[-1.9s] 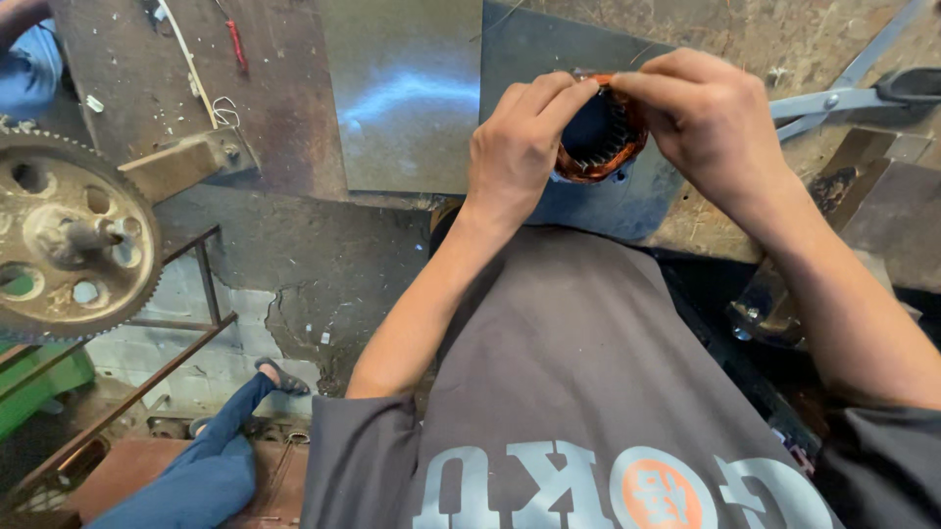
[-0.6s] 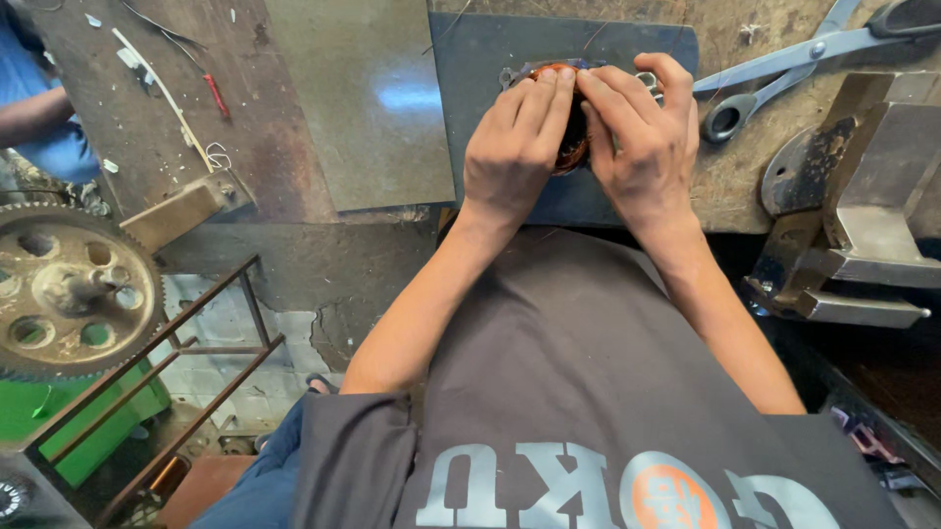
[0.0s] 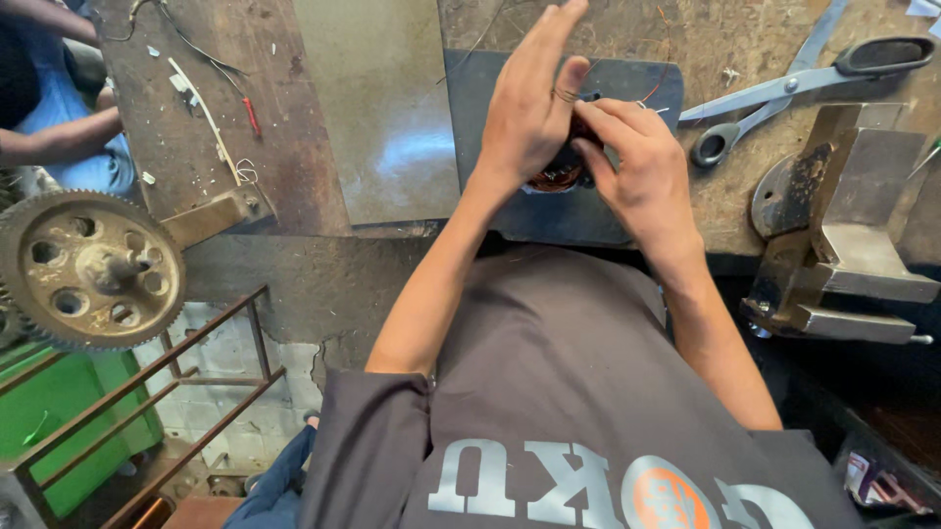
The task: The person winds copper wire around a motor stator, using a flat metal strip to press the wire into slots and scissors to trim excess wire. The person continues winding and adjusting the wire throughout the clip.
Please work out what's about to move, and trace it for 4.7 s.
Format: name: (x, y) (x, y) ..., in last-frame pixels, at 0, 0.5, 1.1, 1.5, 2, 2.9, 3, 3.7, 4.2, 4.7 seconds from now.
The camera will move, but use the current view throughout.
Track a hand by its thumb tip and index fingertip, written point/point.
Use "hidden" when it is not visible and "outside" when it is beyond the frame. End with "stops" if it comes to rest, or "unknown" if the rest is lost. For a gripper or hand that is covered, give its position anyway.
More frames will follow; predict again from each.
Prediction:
motor stator with copper windings: (559, 145) (555, 128) (551, 140) (549, 139) (550, 133) (549, 133) (548, 130) (545, 149) (547, 119) (531, 122)
thin copper lead wires: hidden hidden (671, 145) (671, 145) (671, 145) (671, 145) (671, 145) (690, 144) (606, 234) (590, 215)
left hand: (581, 56)/outside (532, 134)/(527, 101) (514, 201)/(537, 186) (517, 192)/(538, 182) (533, 194)/(530, 175) (530, 190)/(533, 160) (530, 186)/(536, 158) (506, 58)/(545, 43) (573, 178)/(553, 139) (533, 174)/(530, 147)
right hand: (580, 142)/(584, 106) (618, 148)/(626, 107) (551, 203)/(542, 178) (559, 190)/(542, 178) (558, 192)/(550, 158) (540, 188)/(549, 163) (541, 184)/(550, 163) (593, 179)/(588, 152) (634, 187)/(600, 160) (560, 174)/(546, 143)

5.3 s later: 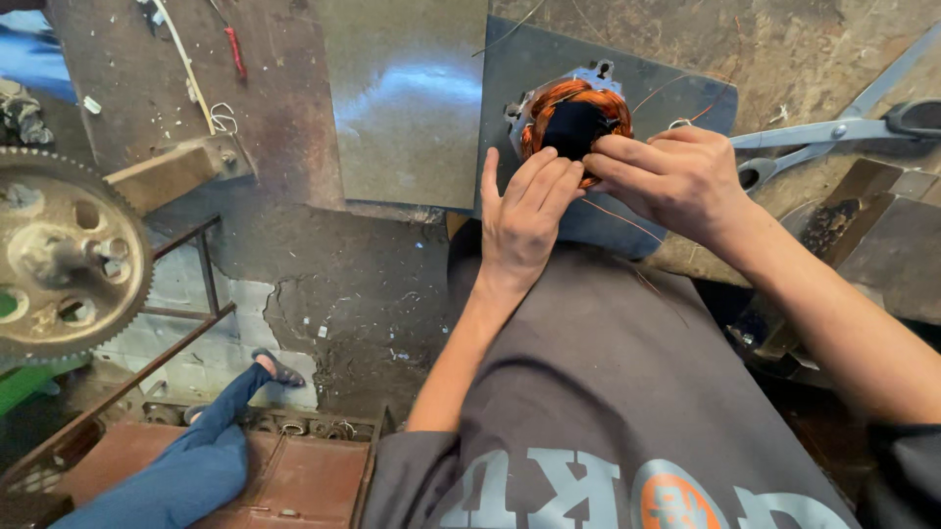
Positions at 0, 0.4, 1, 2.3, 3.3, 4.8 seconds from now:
thin copper lead wires: (625, 223) (625, 223) hidden (654, 237) (605, 278) (595, 223)
left hand: (581, 192)/(580, 159) (572, 104)/(590, 46) (587, 177)/(604, 134) (645, 202)/(665, 222) (590, 243)/(607, 226) (595, 182)/(621, 171)
right hand: (593, 187)/(592, 158) (600, 107)/(617, 67) (664, 191)/(684, 149) (872, 356)/(873, 307) (724, 343)/(713, 330) (600, 259)/(605, 242)

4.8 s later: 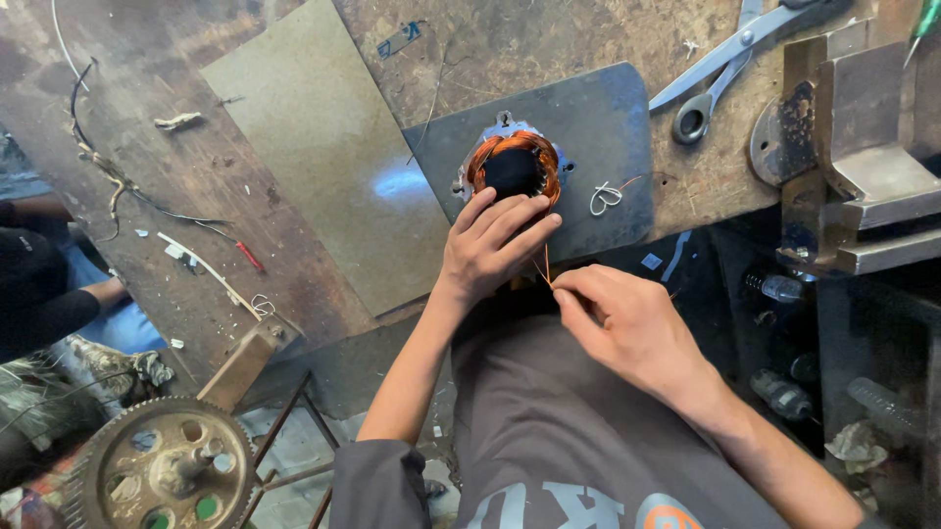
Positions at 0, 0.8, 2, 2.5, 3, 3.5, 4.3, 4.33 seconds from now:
motor stator with copper windings: (512, 170) (519, 169) (502, 188) (501, 182) (502, 185) (502, 185) (530, 154) (531, 155)
thin copper lead wires: (545, 273) (587, 234) (553, 235) (550, 266) (571, 297) (590, 318) (560, 247) (553, 240)
left hand: (542, 229)/(555, 213) (551, 227)/(570, 211) (541, 237)/(533, 225) (541, 242)/(539, 228) (535, 283)/(536, 272) (541, 348)/(567, 336) (525, 220)/(545, 214) (524, 220)/(545, 212)
right hand: (566, 299)/(564, 283) (723, 262)/(714, 236) (566, 239)/(559, 219) (565, 283)/(556, 268) (614, 238)/(605, 220) (535, 263)/(518, 272) (612, 258)/(621, 223) (580, 258)/(596, 225)

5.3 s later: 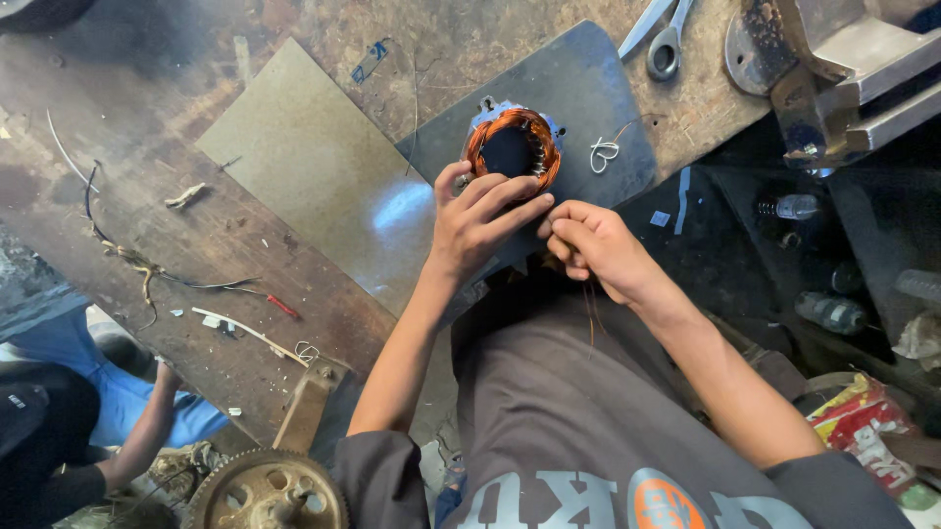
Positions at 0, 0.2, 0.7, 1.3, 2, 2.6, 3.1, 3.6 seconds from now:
thin copper lead wires: (582, 279) (561, 253) (543, 208) (548, 208) (574, 267) (563, 209) (556, 257) (585, 194)
right hand: (556, 224)/(548, 236) (552, 239)/(544, 252) (541, 224)/(552, 196) (548, 217)/(555, 199) (563, 212)/(558, 220) (568, 205)/(573, 195) (553, 208)/(554, 194) (568, 209)/(550, 225)

